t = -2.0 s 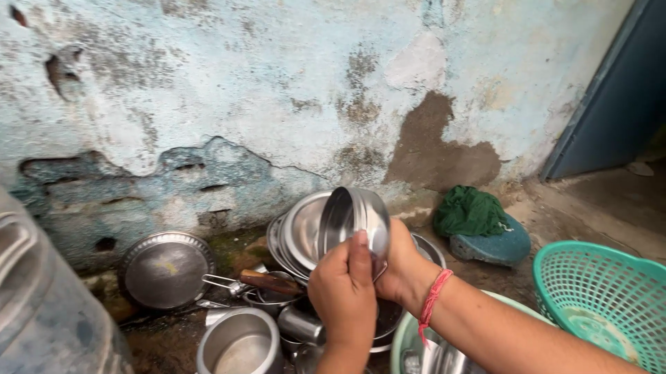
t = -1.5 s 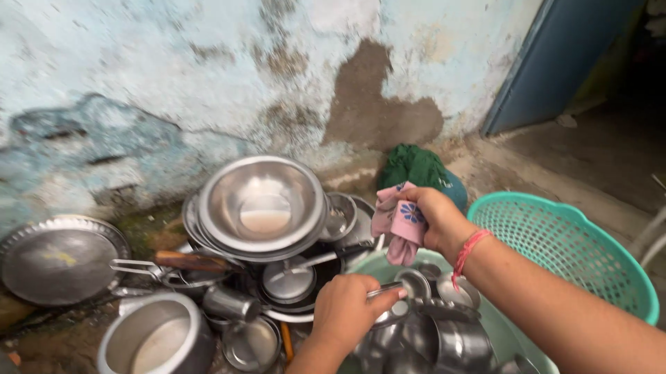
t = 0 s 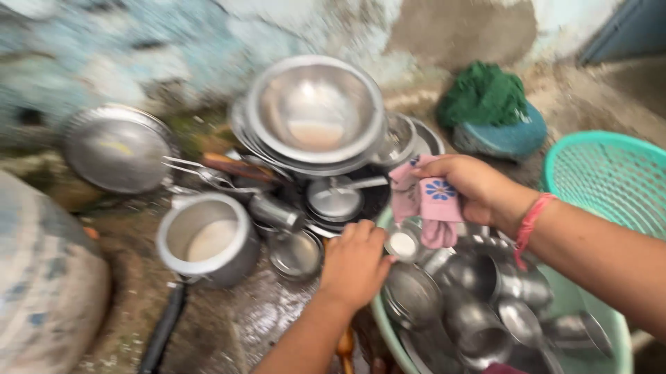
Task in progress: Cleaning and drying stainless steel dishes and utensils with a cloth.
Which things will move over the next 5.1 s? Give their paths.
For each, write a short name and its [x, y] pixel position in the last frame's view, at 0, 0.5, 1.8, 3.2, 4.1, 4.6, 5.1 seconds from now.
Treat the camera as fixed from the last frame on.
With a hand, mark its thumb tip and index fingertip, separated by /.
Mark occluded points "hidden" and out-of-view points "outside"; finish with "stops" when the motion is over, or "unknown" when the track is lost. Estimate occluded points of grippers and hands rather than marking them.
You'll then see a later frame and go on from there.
pink cloth with blue flower print: [427, 201] [314, 151] [278, 186] [317, 192] [90, 216] [77, 234] [43, 220]
shallow flat-bottomed steel dish: [296, 255] [296, 255] [296, 255] [265, 217] [57, 272] [70, 203] [29, 174]
left hand: [392, 261]/[381, 239] [186, 187]/[175, 178] [239, 184]/[227, 162] [231, 217]/[244, 208] [13, 166]/[146, 171] [29, 161]/[156, 175] [1, 151]/[102, 158]
right hand: [415, 169]/[395, 174] [300, 135]/[279, 129] [270, 173]/[263, 169] [320, 168]/[309, 168] [79, 183]/[116, 210] [102, 256]/[58, 208] [61, 256]/[11, 213]

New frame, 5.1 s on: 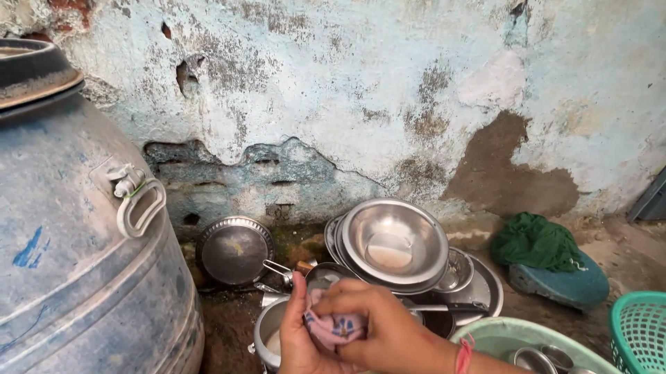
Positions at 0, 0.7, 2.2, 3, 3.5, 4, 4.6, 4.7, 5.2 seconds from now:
pink cloth with blue flower print: [335, 326] [344, 335] [348, 320] [360, 338] outside outside outside outside outside
shallow flat-bottomed steel dish: [331, 296] [338, 349] hidden hidden [340, 344] [342, 328] [338, 336] [335, 356] [335, 342]
left hand: [298, 274]/[344, 283] [310, 316]/[348, 321] [338, 346]/[338, 320] [337, 352]/[344, 334] [337, 361]/[338, 332] [328, 360]/[324, 328] [323, 365]/[323, 333] [331, 372]/[334, 347] [324, 366]/[324, 336]
right hand: [344, 353]/[319, 319] [349, 362]/[334, 346] [350, 348]/[345, 305] [355, 354]/[359, 337] [355, 371]/[348, 335] [355, 367]/[348, 332] [355, 373]/[355, 348] outside/[351, 355] outside/[352, 337]

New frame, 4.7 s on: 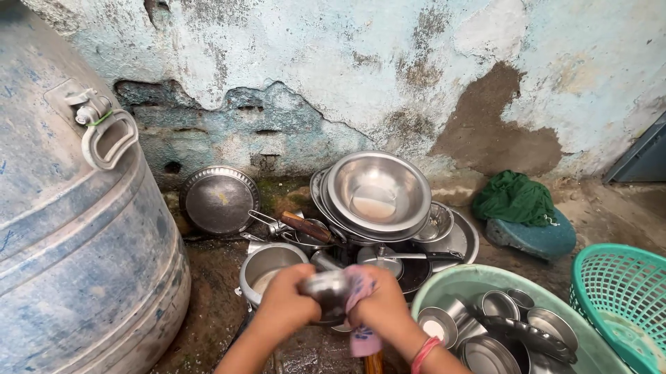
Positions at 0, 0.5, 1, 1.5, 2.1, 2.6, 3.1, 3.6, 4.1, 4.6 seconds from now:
pink cloth with blue flower print: [361, 310] [354, 323] [359, 324] [444, 331] [432, 352] [427, 325] [388, 248] [375, 220] [381, 298] [374, 298]
shallow flat-bottomed steel dish: [328, 291] [328, 279] [331, 267] [421, 320] [490, 344] stops
small round steel bowl: [348, 305] [348, 305] [348, 305] [348, 305] [348, 305] [348, 305] [348, 305] [348, 305] [348, 305] [344, 273]
left hand: [323, 306]/[326, 284] [318, 300]/[318, 274] [327, 300]/[325, 273] [386, 324]/[363, 312] [412, 332]/[400, 326] [371, 298]/[362, 294] [296, 209]/[291, 209] [309, 187]/[303, 185] [355, 280]/[348, 274] [337, 313]/[341, 310]
right hand: [344, 311]/[343, 291] [345, 314]/[344, 276] [350, 307]/[342, 275] [429, 312]/[437, 299] [427, 334]/[426, 326] [430, 319]/[429, 304] [391, 217]/[389, 214] [371, 190]/[367, 184] [362, 284]/[360, 276] [364, 285]/[365, 278]

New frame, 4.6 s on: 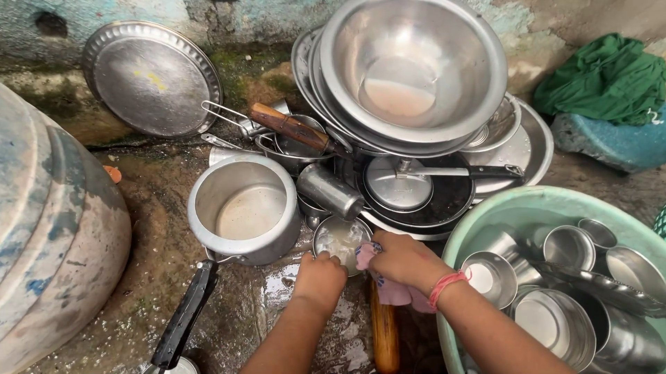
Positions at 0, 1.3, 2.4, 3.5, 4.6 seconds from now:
pink cloth with blue flower print: [387, 278] [434, 259] outside hidden outside
small round steel bowl: [341, 244] [331, 307] hidden outside hidden
left hand: [330, 284]/[336, 278] [274, 256]/[298, 240] outside/[87, 338] outside outside/[166, 306]
right hand: [373, 261]/[373, 244] [457, 200]/[418, 205] outside/[195, 325] outside outside

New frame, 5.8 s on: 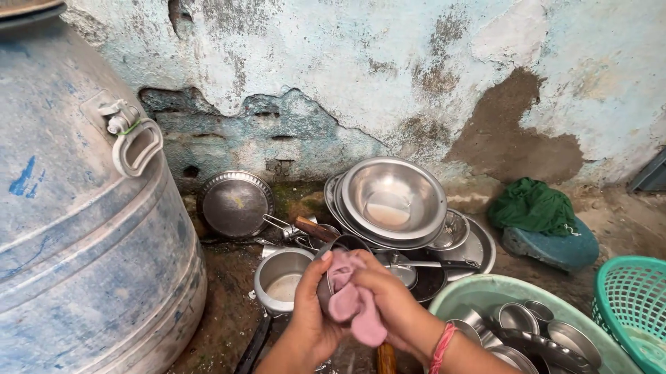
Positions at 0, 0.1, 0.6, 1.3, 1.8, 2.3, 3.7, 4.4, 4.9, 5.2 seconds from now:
pink cloth with blue flower print: [353, 296] [349, 288] [344, 282] [336, 258] [375, 252] [340, 262] [366, 249] [382, 286] [485, 256] [455, 329]
small round steel bowl: [337, 272] [332, 291] [329, 292] [323, 279] [317, 267] hidden hidden [346, 248] [470, 281] hidden
left hand: [331, 256]/[348, 258] [321, 255]/[354, 261] [317, 254]/[343, 263] [307, 253]/[335, 260] [281, 232]/[320, 244] [335, 267]/[338, 263] [361, 288]/[362, 277] [354, 298]/[355, 285] [388, 344]/[410, 320] [397, 348]/[418, 329]
right hand: [349, 281]/[339, 266] [350, 281]/[341, 256] [350, 268]/[331, 261] [313, 281]/[321, 260] [351, 268]/[342, 248] [342, 294]/[342, 255] [363, 236]/[361, 214] [372, 255]/[364, 279] [489, 272]/[494, 256] [473, 326]/[455, 303]

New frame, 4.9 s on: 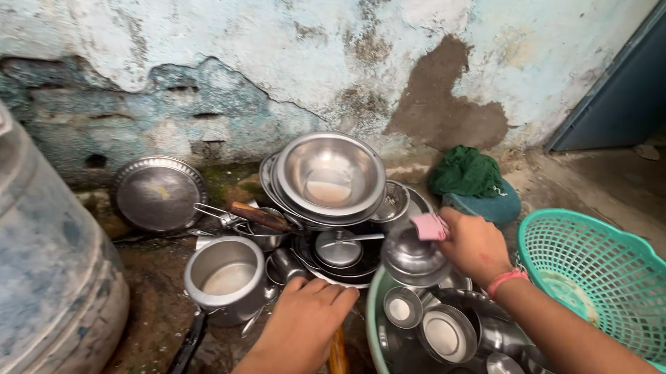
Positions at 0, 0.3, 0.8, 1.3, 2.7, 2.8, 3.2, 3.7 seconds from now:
pink cloth with blue flower print: [430, 226] [405, 302] outside [402, 308] [302, 180] [306, 188] [313, 204] [300, 203]
steel tumbler: [288, 266] [288, 266] [288, 266] [288, 266] [288, 266] [288, 266] [294, 248] hidden
left hand: [334, 331]/[356, 302] [346, 332]/[366, 309] [341, 338]/[357, 312] [318, 329]/[331, 299] [249, 193]/[232, 177] [260, 204]/[246, 190] [298, 253]/[288, 247] [307, 253]/[273, 245]
right hand: [434, 242]/[438, 225] [421, 297]/[403, 276] [434, 369]/[416, 366] [421, 311]/[402, 305] [318, 160]/[302, 162] [321, 169]/[308, 169] [325, 189]/[320, 184] [309, 192]/[304, 184]

